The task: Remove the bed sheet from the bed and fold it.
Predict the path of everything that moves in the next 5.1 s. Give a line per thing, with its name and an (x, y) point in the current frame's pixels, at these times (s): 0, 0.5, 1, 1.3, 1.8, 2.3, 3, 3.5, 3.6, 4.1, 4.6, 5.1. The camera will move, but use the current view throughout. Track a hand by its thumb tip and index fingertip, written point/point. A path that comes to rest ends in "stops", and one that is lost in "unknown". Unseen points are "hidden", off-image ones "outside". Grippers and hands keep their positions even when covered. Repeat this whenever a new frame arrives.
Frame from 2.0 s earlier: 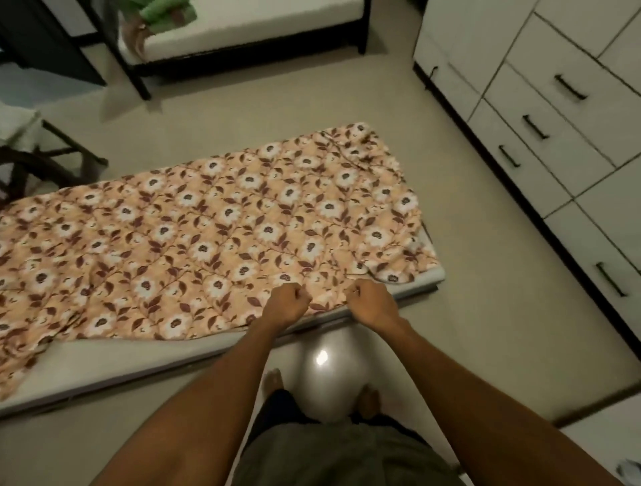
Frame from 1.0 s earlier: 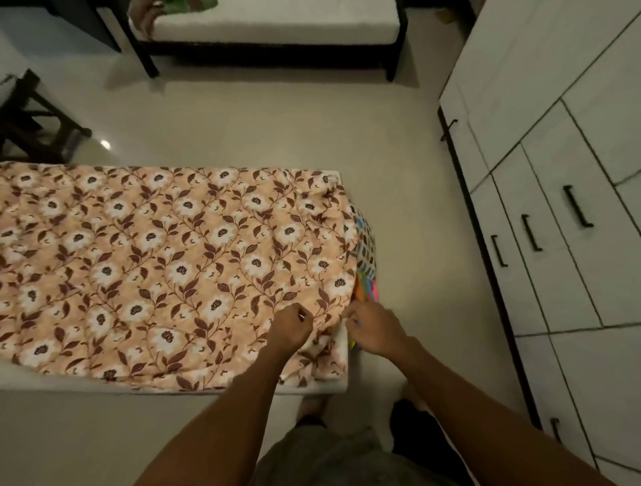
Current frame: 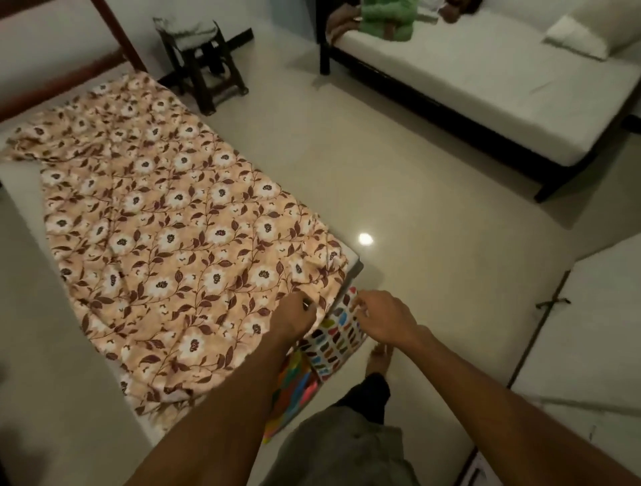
peach floral bed sheet: (175, 220) (175, 220) (175, 220) (175, 220) (175, 220) (175, 220) (175, 220) (175, 220) (175, 220) (175, 220) (175, 220) (69, 60)
left hand: (315, 304)/(312, 310) (350, 207)/(351, 213) (361, 143)/(362, 147) (341, 122)/(343, 128) (273, 83)/(276, 88) (212, 47)/(214, 52) (134, 22)/(138, 28) (107, 26)/(108, 31) (105, 34)/(107, 39) (135, 66)/(131, 75) (135, 72)/(134, 74) (87, 50)/(89, 52)
right hand: (358, 310)/(355, 309) (391, 188)/(384, 190) (387, 114)/(377, 119) (362, 94)/(354, 101) (291, 50)/(287, 57) (224, 17)/(222, 24) outside (108, 3)/(114, 7) (110, 17)/(117, 20) (128, 64)/(135, 69) (129, 66)/(132, 70) (75, 38)/(76, 40)

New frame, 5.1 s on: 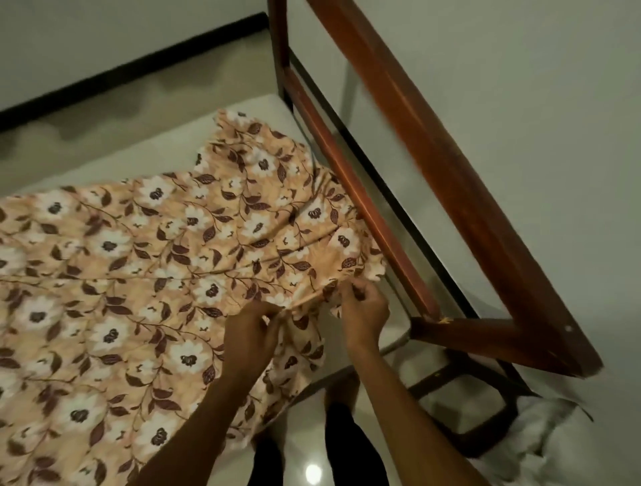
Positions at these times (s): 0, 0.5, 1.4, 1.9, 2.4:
peach floral bed sheet: (135, 306) (87, 326) (54, 332) outside outside
left hand: (282, 311)/(282, 312) (246, 367)/(245, 362) (253, 363)/(261, 370) (300, 281)/(315, 286) (293, 293)/(299, 305)
right hand: (345, 281)/(345, 279) (310, 319)/(307, 319) (295, 266)/(290, 267) (360, 242)/(343, 235) (379, 240)/(350, 246)

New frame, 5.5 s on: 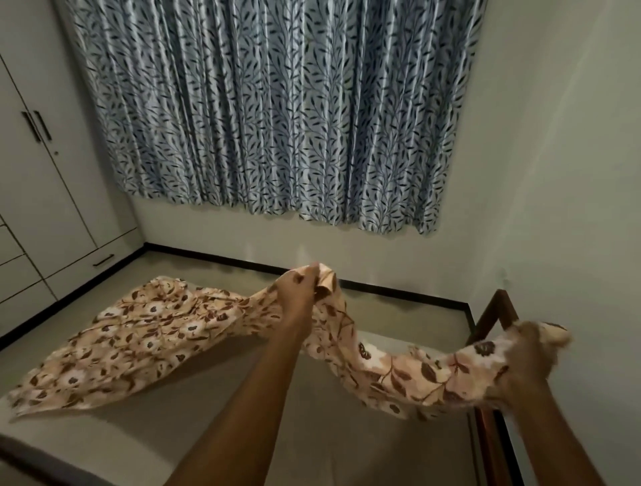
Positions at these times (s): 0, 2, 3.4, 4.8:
peach floral bed sheet: (265, 313) (308, 347) (342, 332) (372, 345)
left hand: (317, 264)/(319, 275) (308, 216)/(316, 227) (294, 228)/(296, 228) (347, 198)/(345, 212)
right hand: (528, 322)/(524, 330) (426, 282)/(431, 297) (395, 286)/(414, 302) (426, 299)/(438, 324)

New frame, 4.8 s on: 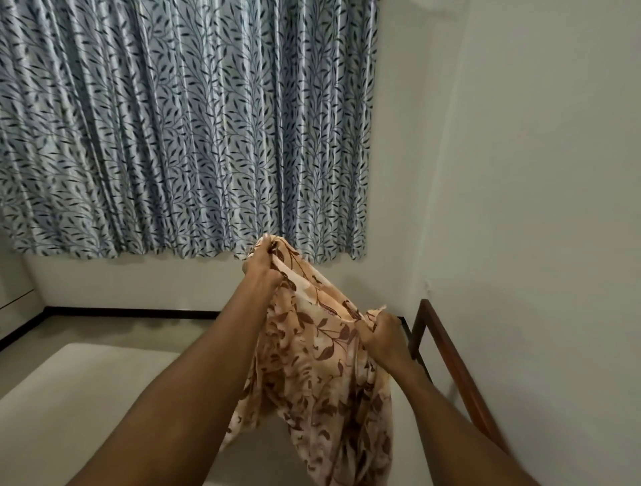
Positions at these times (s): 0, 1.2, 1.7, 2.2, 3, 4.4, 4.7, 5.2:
peach floral bed sheet: (316, 371) (321, 363) (317, 354) (316, 356) (318, 379) (335, 421) stops
left hand: (277, 236)/(277, 248) (290, 250)/(293, 259) (264, 274)/(264, 249) (230, 248)/(233, 260) (277, 260)/(277, 268) (347, 344)/(366, 334) (357, 341)/(370, 335) (349, 327)/(368, 322)
right hand: (357, 318)/(370, 338) (367, 300)/(364, 316) (401, 327)/(396, 336) (411, 340)/(410, 348) (379, 322)/(373, 330) (358, 322)/(350, 336) (358, 320)/(348, 331) (361, 331)/(355, 324)

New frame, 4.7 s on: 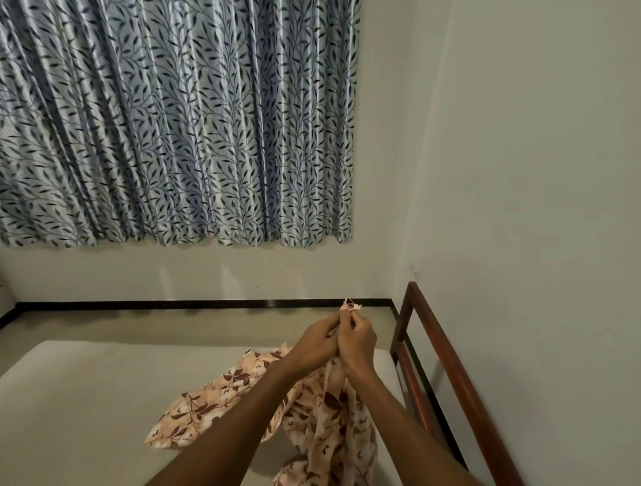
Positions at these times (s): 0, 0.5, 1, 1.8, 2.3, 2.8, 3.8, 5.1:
peach floral bed sheet: (322, 411) (322, 409) (325, 400) (332, 398) (327, 381) (322, 338) (316, 331) (312, 344)
left hand: (345, 329)/(359, 321) (336, 314)/(356, 308) (346, 315)/(358, 293) (360, 295)/(365, 306) (365, 235)/(361, 254) (335, 165)/(336, 181) (343, 174)/(340, 189) (347, 166)/(336, 188)
right hand: (346, 307)/(336, 318) (349, 317)/(343, 311) (359, 306)/(350, 298) (363, 301)/(357, 287) (364, 314)/(366, 312) (384, 350)/(387, 344) (368, 278)/(362, 268) (320, 299)/(330, 309)

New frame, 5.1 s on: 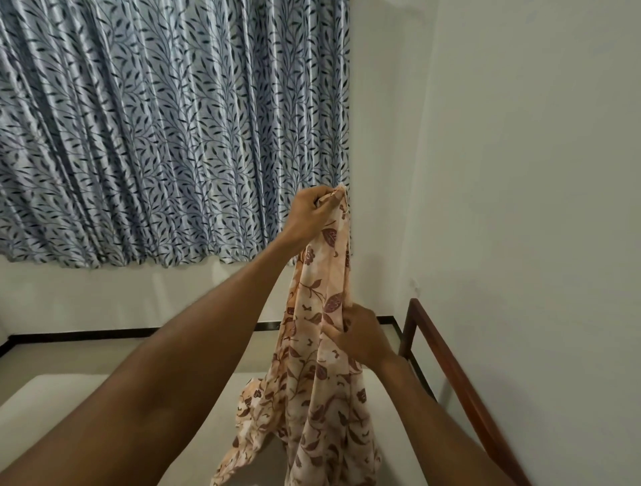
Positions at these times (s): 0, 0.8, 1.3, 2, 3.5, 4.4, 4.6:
peach floral bed sheet: (316, 371) (300, 357) (306, 362) (322, 356) (315, 372) (308, 349) (305, 336)
left hand: (344, 189)/(334, 210) (328, 159)/(329, 177) (296, 169)/(297, 181) (280, 206)/(281, 221) (340, 256)/(337, 255) (295, 206)/(290, 209) (269, 180)/(263, 186)
right hand: (322, 322)/(333, 332) (320, 342)/(327, 340) (356, 372)/(359, 390) (379, 268)/(380, 284) (332, 279)/(347, 260) (395, 319)/(395, 320) (411, 353)/(414, 356)

